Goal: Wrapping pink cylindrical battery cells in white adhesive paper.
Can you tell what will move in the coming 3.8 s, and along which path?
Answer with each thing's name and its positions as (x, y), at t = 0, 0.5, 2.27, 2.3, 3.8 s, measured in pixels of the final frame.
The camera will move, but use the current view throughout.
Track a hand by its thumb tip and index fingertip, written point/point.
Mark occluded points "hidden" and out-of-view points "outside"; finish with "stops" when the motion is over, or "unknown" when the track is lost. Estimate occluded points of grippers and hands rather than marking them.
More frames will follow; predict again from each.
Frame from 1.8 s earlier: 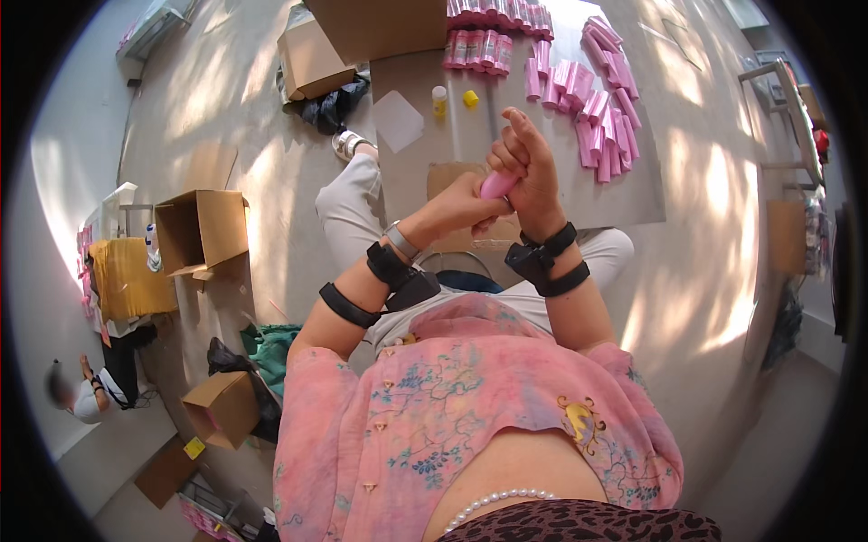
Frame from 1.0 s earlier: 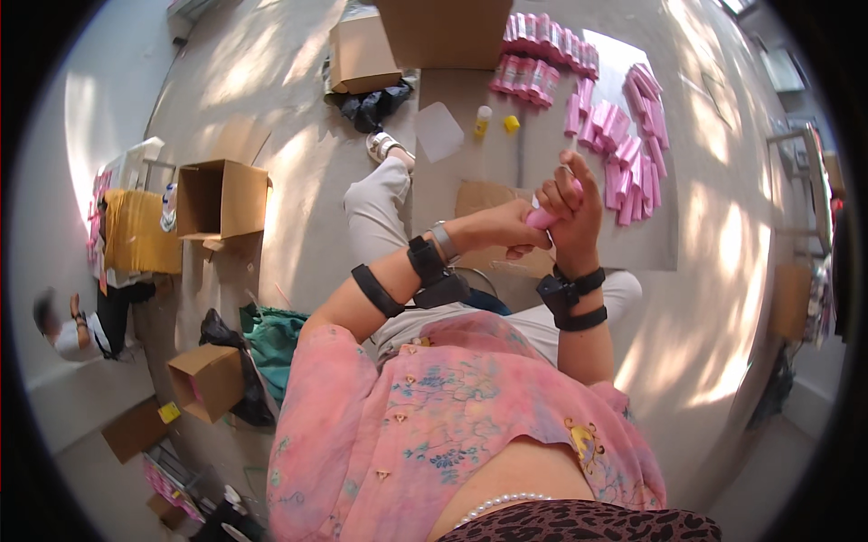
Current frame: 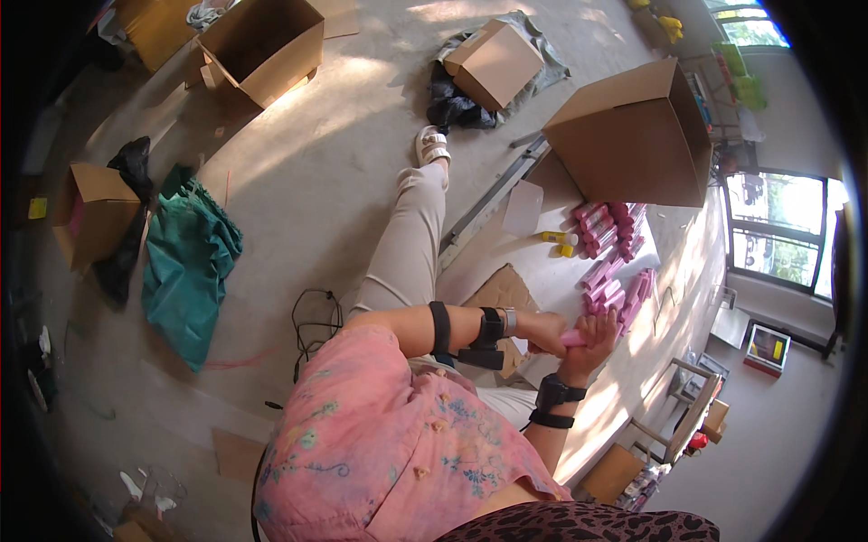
pink cylindrical roll: (575, 337) (567, 326) (564, 355) (564, 356) (548, 344)
left hand: (558, 357)/(547, 353) (561, 331)/(547, 327) (559, 364)/(573, 346) (561, 366)/(577, 348) (556, 345)/(579, 325)
right hand: (615, 316)/(610, 317) (601, 304)/(595, 313) (592, 350)/(587, 353) (591, 350)/(586, 353) (563, 349)/(565, 335)

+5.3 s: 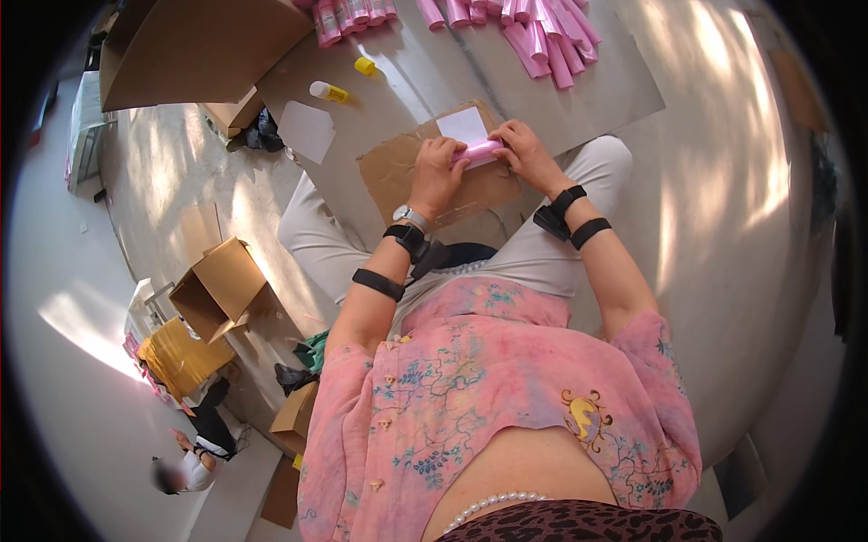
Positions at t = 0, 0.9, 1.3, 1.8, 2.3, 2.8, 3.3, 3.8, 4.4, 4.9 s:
pink cylindrical roll: (477, 153) (466, 145) (474, 143) (476, 137) (476, 137) (472, 141) (471, 137) (463, 141) stops
left hand: (466, 162)/(463, 149) (461, 150)/(455, 142) (468, 173)/(466, 146) (467, 166)/(471, 144) (475, 160)/(479, 144) (465, 153)/(462, 149) (461, 139)/(456, 130) (456, 138)/(441, 131) stops
right hand: (498, 151)/(493, 137) (489, 144)/(480, 133) (486, 140)/(480, 133) (485, 139)/(479, 132) (486, 140)/(480, 132) (495, 139)/(477, 130) (498, 136)/(480, 125) stops

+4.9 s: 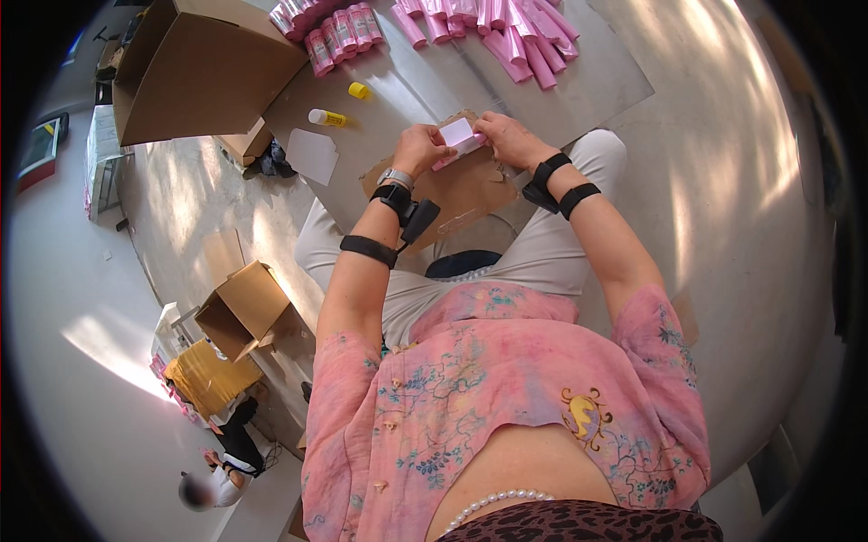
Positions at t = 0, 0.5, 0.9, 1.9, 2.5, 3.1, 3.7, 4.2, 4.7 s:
pink cylindrical roll: (458, 150) (459, 151) (452, 152) (456, 143) (453, 130) (456, 118) (456, 112) (461, 114) (445, 130)
white paper label with pink printed side: (458, 135) (459, 134) (455, 133) (452, 133) (451, 131) (454, 119) (455, 113) (463, 117) (441, 131)
left hand: (454, 154)/(440, 149) (453, 151)/(441, 148) (452, 148)/(440, 145) (449, 156)/(451, 143) (445, 136)/(447, 125) (452, 136)/(448, 116) (451, 160)/(394, 114) (454, 132)/(410, 89) (441, 141)/(438, 134)
right hand: (492, 144)/(475, 130) (486, 140)/(476, 125) (473, 157)/(460, 141) (469, 148)/(459, 136) (473, 135)/(459, 124) (467, 118)/(459, 112) (465, 114)/(463, 115) (478, 114)/(470, 111) (465, 135)/(454, 126)

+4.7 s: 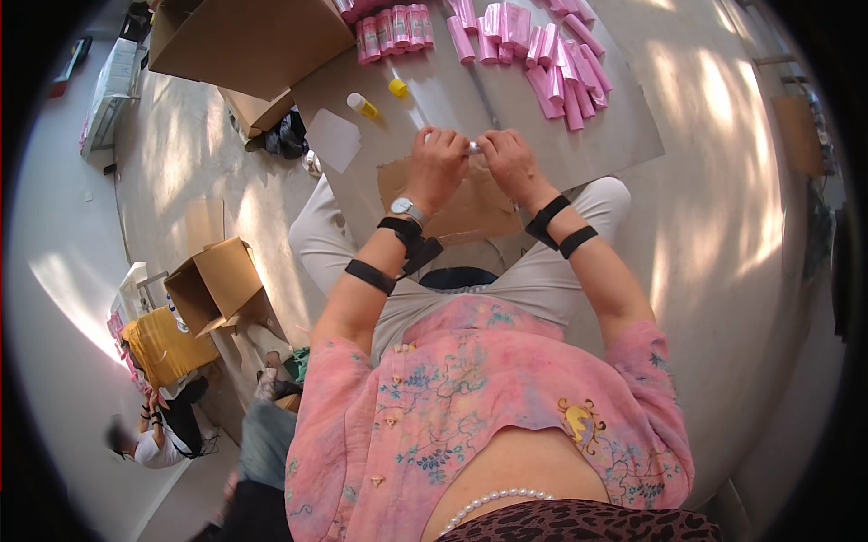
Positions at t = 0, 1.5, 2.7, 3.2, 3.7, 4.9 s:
pink cylindrical roll: (473, 146) (480, 181) stops
white paper label with pink printed side: (473, 146) (475, 172) (475, 174) (475, 171) stops
yellow glue stick: (362, 106) hidden (360, 107) (446, 156) (468, 159) (467, 158)
left hand: (467, 156)/(467, 149) (469, 193)/(472, 182) (374, 112)/(348, 105) (445, 167)/(439, 150) (471, 170)/(466, 154) (470, 168)/(468, 153)
right hand: (490, 156)/(482, 144) (498, 188)/(489, 172) (486, 201)/(477, 175) (481, 200)/(478, 173) (476, 200)/(473, 174) (472, 199)/(472, 173)

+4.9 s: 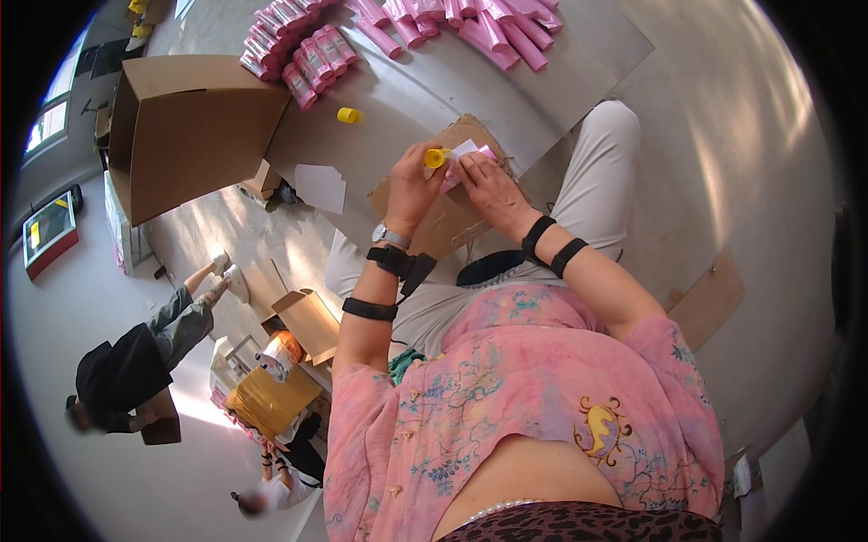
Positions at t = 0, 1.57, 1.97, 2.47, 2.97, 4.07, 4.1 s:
yellow glue stick: (435, 159) (299, 174) (324, 142) stops
left hand: (450, 162)/(440, 148) (303, 184)/(309, 171) (349, 126)/(329, 126) (372, 133)/(346, 131) (485, 169)/(475, 153) (478, 174)/(474, 159) (478, 173)/(474, 159)
right hand: (471, 187)/(459, 161) (476, 180)/(460, 159) (493, 171)/(472, 154) (493, 168)/(472, 150) (483, 174)/(468, 153) (499, 169)/(487, 151) (500, 173)/(488, 155)

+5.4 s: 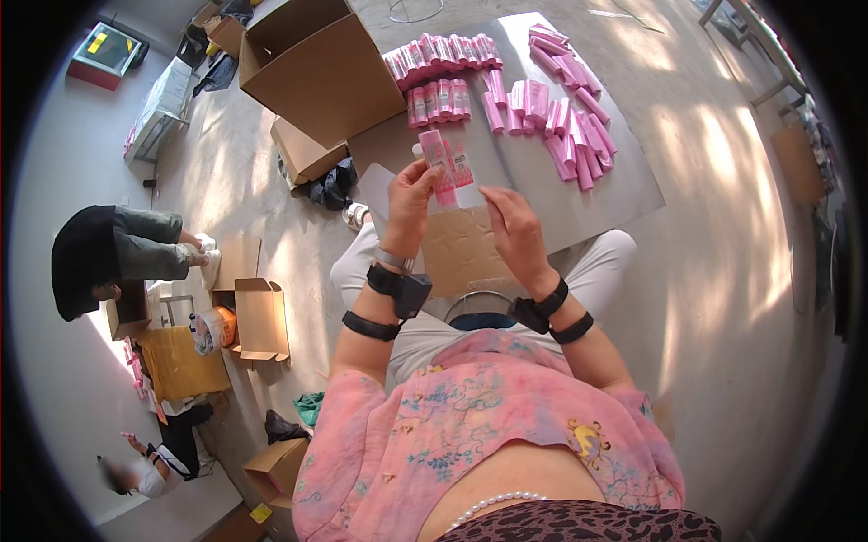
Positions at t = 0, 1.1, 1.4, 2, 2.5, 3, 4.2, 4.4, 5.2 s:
pink cylindrical roll: (438, 167) (551, 155) (564, 156) (581, 155) (581, 168) (583, 169) (574, 163) (575, 165) (582, 166)
white paper label with pink printed side: (453, 167) (544, 139) (558, 141) (573, 142) (574, 153) (570, 154) (562, 149) (564, 148) (575, 152)
left hand: (438, 169)/(441, 162) (548, 188)/(560, 152) (562, 186)/(579, 147) (578, 179)/(592, 147) (581, 191)/(590, 164) (574, 197)/(590, 166) (573, 193)/(587, 162) (575, 193)/(591, 162) (563, 185)/(578, 162)
right hand: (491, 209)/(486, 186) (553, 181)/(554, 145) (569, 182)/(570, 148) (590, 179)/(583, 148) (589, 187)/(578, 159) (580, 183)/(580, 149) (575, 182)/(577, 157) (578, 182)/(578, 158) (577, 175)/(577, 156)

